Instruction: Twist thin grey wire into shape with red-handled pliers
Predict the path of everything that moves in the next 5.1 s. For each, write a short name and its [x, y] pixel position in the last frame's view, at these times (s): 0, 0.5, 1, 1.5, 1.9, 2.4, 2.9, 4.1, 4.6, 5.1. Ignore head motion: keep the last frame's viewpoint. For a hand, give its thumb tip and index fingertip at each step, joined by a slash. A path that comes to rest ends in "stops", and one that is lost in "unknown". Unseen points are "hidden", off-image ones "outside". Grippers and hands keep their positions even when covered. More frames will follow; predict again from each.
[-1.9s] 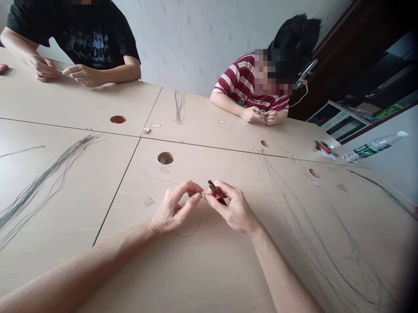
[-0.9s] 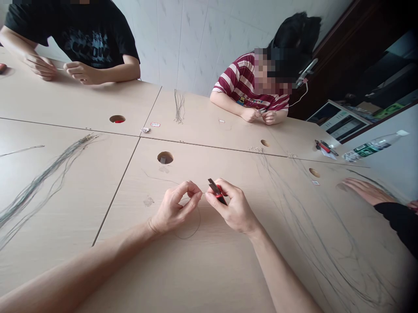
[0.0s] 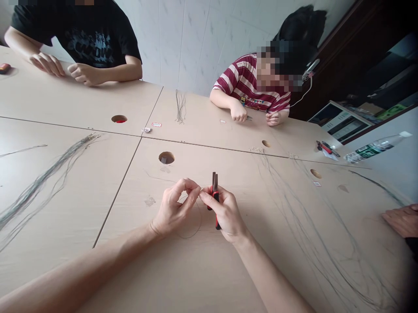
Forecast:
red-handled pliers: [215, 195] [215, 194] [223, 189] [218, 191] [220, 190] [221, 191] [220, 193] [218, 194] [219, 192] [227, 191]
thin grey wire strand: [197, 231] [197, 231] [196, 231] [197, 232] [196, 230] [196, 229] [197, 231] [197, 231] [197, 231] [201, 219]
left hand: [197, 189]/[197, 195] [199, 190]/[199, 196] [198, 192]/[197, 199] [198, 192]/[198, 198] [199, 194]/[201, 194] [196, 192]/[198, 197] [198, 193]/[200, 195] [198, 193]/[199, 200] [197, 193]/[198, 199] [189, 165]/[201, 167]
right hand: [201, 192]/[207, 200] [201, 193]/[204, 199] [210, 187]/[211, 194] [205, 193]/[209, 200] [207, 192]/[211, 199] [208, 192]/[212, 198] [208, 193]/[212, 199] [208, 194]/[210, 200] [207, 193]/[211, 199] [216, 190]/[219, 196]

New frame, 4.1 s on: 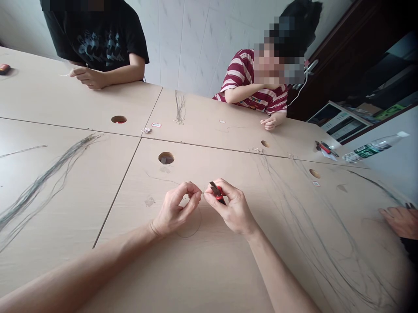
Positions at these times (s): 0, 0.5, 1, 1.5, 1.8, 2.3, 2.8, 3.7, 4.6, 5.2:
red-handled pliers: [217, 194] [218, 192] [227, 191] [235, 189] [232, 165] [228, 166] [242, 176] [260, 171] [236, 176] [233, 176]
thin grey wire strand: [197, 230] [196, 230] [201, 219] [188, 195] [194, 169] [182, 146] [182, 160] [214, 183] [186, 154] [188, 156]
left hand: [197, 193]/[198, 200] [197, 193]/[197, 199] [188, 166]/[201, 167] [210, 194]/[221, 239] [211, 167]/[217, 212] [140, 115]/[140, 89] [143, 113]/[175, 114] [227, 182]/[253, 245] [132, 107]/[156, 86] [119, 100]/[164, 89]
right hand: [207, 194]/[210, 200] [207, 193]/[210, 199] [215, 190]/[218, 196] [223, 185]/[225, 190] [220, 162]/[222, 169] [215, 160]/[218, 170] [225, 173]/[225, 179] [244, 162]/[246, 171] [224, 174]/[224, 177] [224, 174]/[222, 177]

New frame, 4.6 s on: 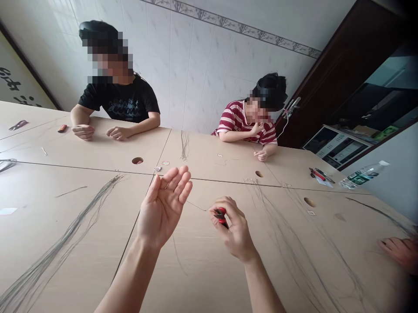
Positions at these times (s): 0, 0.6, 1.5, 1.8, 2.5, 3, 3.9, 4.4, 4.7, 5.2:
red-handled pliers: [221, 217] [220, 216] [223, 218] [224, 216] [221, 216] [222, 215] [226, 212] [222, 212] [222, 210] [227, 210]
thin grey wire strand: [189, 203] [191, 206] [198, 210] [209, 210] [207, 210] [208, 209] [209, 209] [207, 206] [207, 205] [210, 204]
left hand: [161, 176]/[175, 171] [158, 181]/[178, 171] [186, 186]/[203, 183] [204, 194]/[207, 218] [200, 209]/[201, 215] [202, 205]/[202, 215] [203, 208]/[202, 217] [202, 203]/[199, 212] [202, 200]/[200, 210] [205, 202]/[202, 212]
right hand: [215, 214]/[213, 217] [215, 214]/[212, 217] [215, 214]/[214, 218] [215, 212]/[214, 216] [213, 212]/[211, 216] [213, 211]/[212, 216] [214, 208]/[216, 218] [210, 207]/[212, 218] [210, 206]/[211, 216] [215, 206]/[216, 214]

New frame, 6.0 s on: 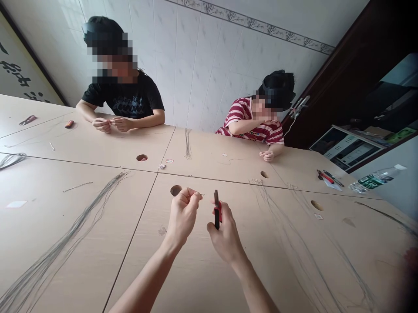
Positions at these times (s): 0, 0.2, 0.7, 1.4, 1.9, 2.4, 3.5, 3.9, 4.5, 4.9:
thin grey wire strand: [202, 195] [202, 195] [204, 196] [205, 199] [206, 201] [205, 201] [208, 205] [207, 205] [204, 208] [202, 210]
left hand: [198, 194]/[197, 202] [198, 193]/[197, 202] [203, 195]/[202, 204] [204, 199]/[203, 208] [203, 201]/[201, 208] [201, 198]/[201, 207] [201, 200]/[207, 208] [207, 202]/[210, 210] [204, 208]/[208, 215] [201, 209]/[205, 217]
right hand: [210, 223]/[210, 203] [212, 228]/[209, 208] [211, 224]/[207, 207] [213, 223]/[207, 210] [214, 223]/[210, 204] [212, 222]/[208, 204] [216, 219]/[208, 209] [217, 220]/[209, 209] [216, 222]/[207, 211] [215, 221]/[209, 215]

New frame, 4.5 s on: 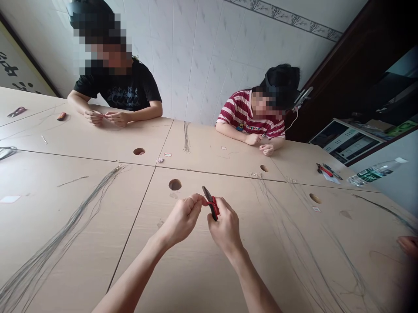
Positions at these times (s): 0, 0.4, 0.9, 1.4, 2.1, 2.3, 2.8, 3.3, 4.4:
red-handled pliers: [212, 203] [211, 204] [210, 203] [209, 204] [210, 203] [210, 204] [211, 205] [211, 206] [232, 197]
thin grey wire strand: [202, 203] [201, 204] [202, 203] [201, 204] [201, 204] [201, 205] [202, 204] [200, 207] [187, 191]
left hand: [203, 202]/[207, 209] [199, 204]/[204, 211] [204, 202]/[183, 213] [200, 205]/[181, 218] [198, 206]/[180, 218] [198, 206]/[180, 218] [202, 202]/[201, 196] [201, 197]/[199, 205] [126, 168]/[140, 165]
right hand: [215, 215]/[206, 205] [214, 215]/[207, 209] [212, 213]/[207, 209] [211, 215]/[204, 208] [211, 213]/[204, 207] [211, 213]/[204, 207] [213, 216]/[206, 208] [211, 214]/[206, 207] [222, 197]/[225, 206]

